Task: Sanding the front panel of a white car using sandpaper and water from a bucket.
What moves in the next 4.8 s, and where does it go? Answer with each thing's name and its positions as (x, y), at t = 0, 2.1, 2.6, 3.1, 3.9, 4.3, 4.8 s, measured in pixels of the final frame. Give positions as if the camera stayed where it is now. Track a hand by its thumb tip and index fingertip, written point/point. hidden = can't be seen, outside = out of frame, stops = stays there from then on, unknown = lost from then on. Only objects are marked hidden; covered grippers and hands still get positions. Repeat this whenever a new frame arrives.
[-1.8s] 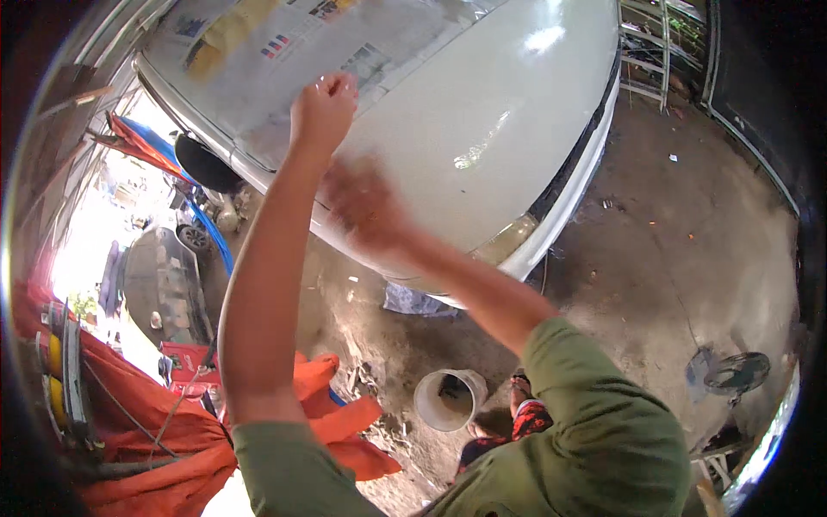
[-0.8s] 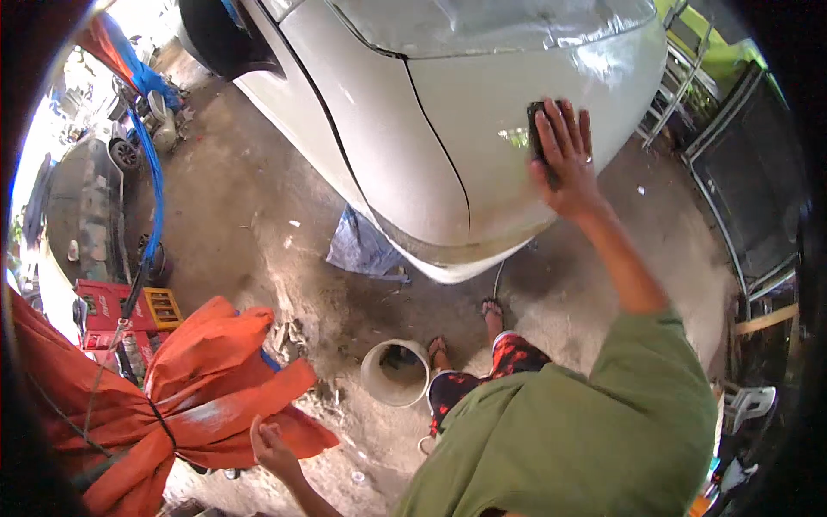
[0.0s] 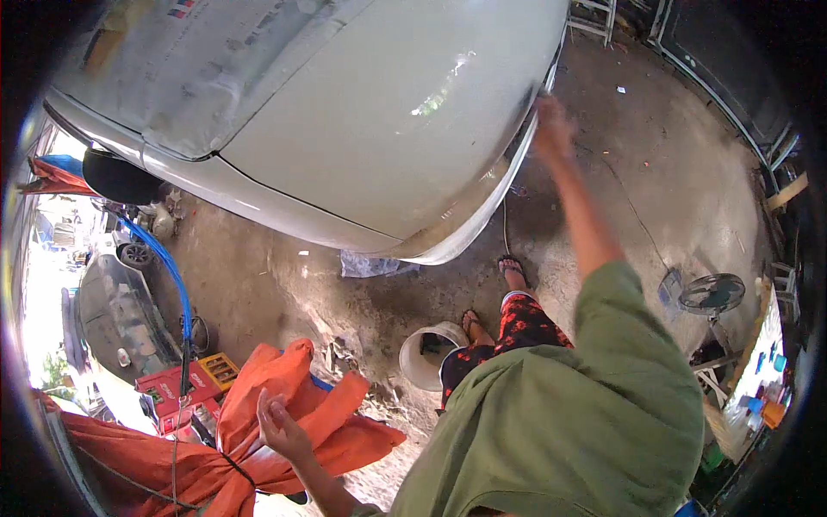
dark sandpaper block: (540, 114) (442, 166) (436, 190) (411, 276) (533, 348) (546, 336) (528, 359)
white plastic bucket: (430, 357) (430, 357) (430, 357) (430, 357) (479, 313) (536, 268) (539, 272)
left hand: (273, 404)/(264, 391) (368, 355)/(358, 347) (362, 425)/(354, 420) (386, 371)/(382, 369) (452, 328)/(450, 333) (514, 290)/(511, 290) (529, 294)/(524, 301)
right hand: (532, 108)/(533, 95) (415, 176)/(462, 152) (409, 197)/(456, 177) (399, 297)/(421, 266) (533, 350)/(526, 350) (544, 337)/(541, 334) (530, 356)/(529, 359)

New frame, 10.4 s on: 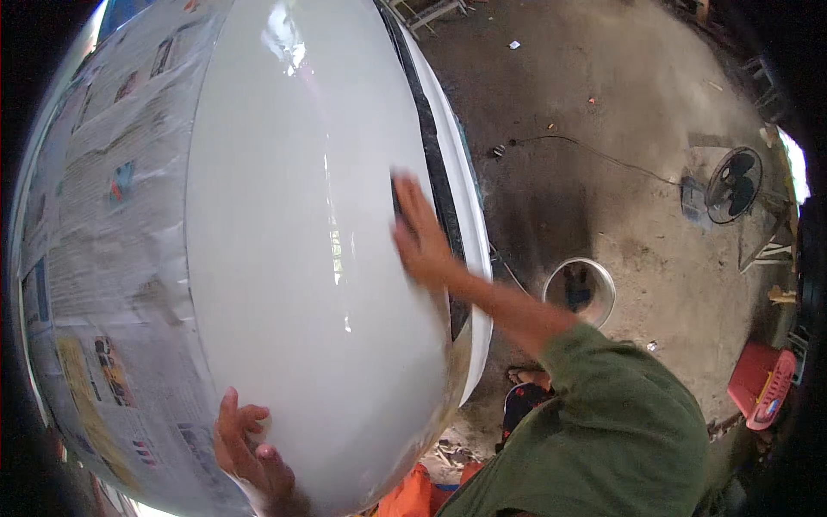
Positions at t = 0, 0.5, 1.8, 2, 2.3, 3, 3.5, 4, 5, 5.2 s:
dark sandpaper block: (403, 207) (414, 142) (391, 247) (386, 473) (348, 428) (277, 494) (282, 495) (355, 468) (366, 456) (333, 479)
left hand: (260, 445)/(231, 387) (265, 434)/(223, 369) (269, 433)/(220, 363) (261, 420)/(225, 364) outside/(232, 510) outside outside outside (488, 489)/(478, 487) (496, 491)/(490, 489)
right hand: (399, 220)/(405, 178) (403, 164)/(416, 134) (370, 292)/(372, 244) (392, 451)/(365, 444) (365, 442)/(337, 426) (297, 492)/(265, 499) (287, 490)/(254, 499) (380, 467)/(349, 469) (384, 457)/(360, 455) (358, 473)/(331, 475)

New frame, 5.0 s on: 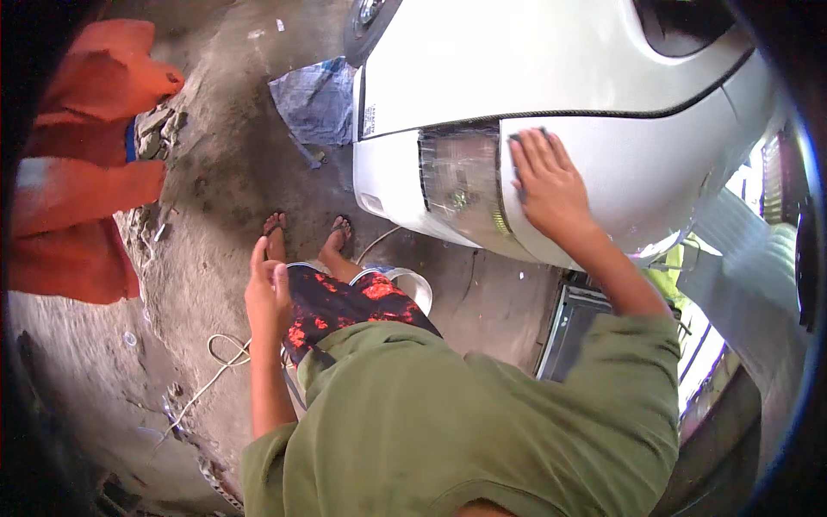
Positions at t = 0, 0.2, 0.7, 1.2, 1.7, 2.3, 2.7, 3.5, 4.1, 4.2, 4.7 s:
dark sandpaper block: (531, 158) (595, 157) (523, 145) (586, 201) (502, 178) (540, 228) (529, 231) (667, 196) (633, 224) (630, 272) (522, 283)
left hand: (278, 269)/(262, 243) (256, 278)/(240, 261) (261, 265)/(246, 242) (249, 293)/(234, 276) (223, 320)/(217, 312) (195, 326)/(198, 317) (183, 281)/(190, 270) (207, 258)/(203, 234) (328, 193)/(334, 164) (329, 186)/(335, 164) (442, 264)/(444, 246)
right hand: (528, 184)/(528, 144) (567, 175)/(577, 133) (517, 164)/(521, 124) (553, 214)/(570, 171) (500, 208)/(504, 163) (526, 242)/(524, 208) (523, 238)/(508, 210) (644, 176)/(680, 181) (625, 226)/(646, 223) (628, 252)/(636, 255) (521, 284)/(508, 284)

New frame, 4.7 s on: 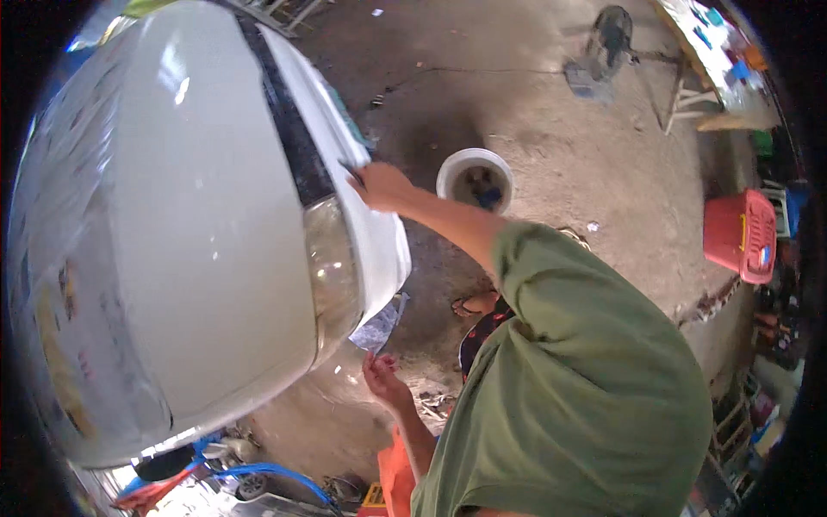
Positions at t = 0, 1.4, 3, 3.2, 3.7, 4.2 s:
dark sandpaper block: (353, 174) (448, 196) (195, 114) (174, 158) (153, 104) (159, 92)
white plastic bucket: (474, 184) (458, 169) (430, 108) stops
left hand: (380, 359)/(370, 350) (449, 193)/(449, 192) (204, 111)/(182, 119) (177, 176)/(159, 148) (170, 112)/(150, 98) (180, 95)/(162, 84)
right hand: (353, 187)/(367, 184) (496, 187)/(497, 184) (528, 109)/(526, 118) (526, 112)/(521, 120) (498, 78)/(493, 84) (487, 37)/(482, 44)

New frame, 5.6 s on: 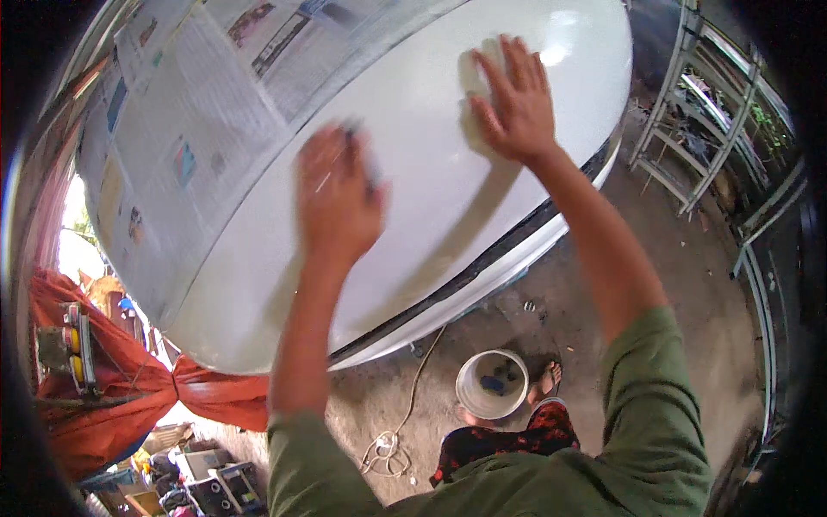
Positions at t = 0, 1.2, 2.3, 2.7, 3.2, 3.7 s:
dark sandpaper block: (351, 162) (424, 130) (479, 141) (411, 200) (387, 206) (310, 256)
left hand: (368, 184)/(345, 135) (451, 151)/(436, 95) (408, 172)/(363, 157) (410, 199)/(364, 195) (374, 205)/(336, 207) (321, 247)/(286, 258)
right hand: (467, 96)/(467, 52) (724, 196)/(723, 183) (643, 85)/(619, 69) (461, 8)/(421, 20) (286, 168)/(273, 177) (301, 195)/(272, 201)

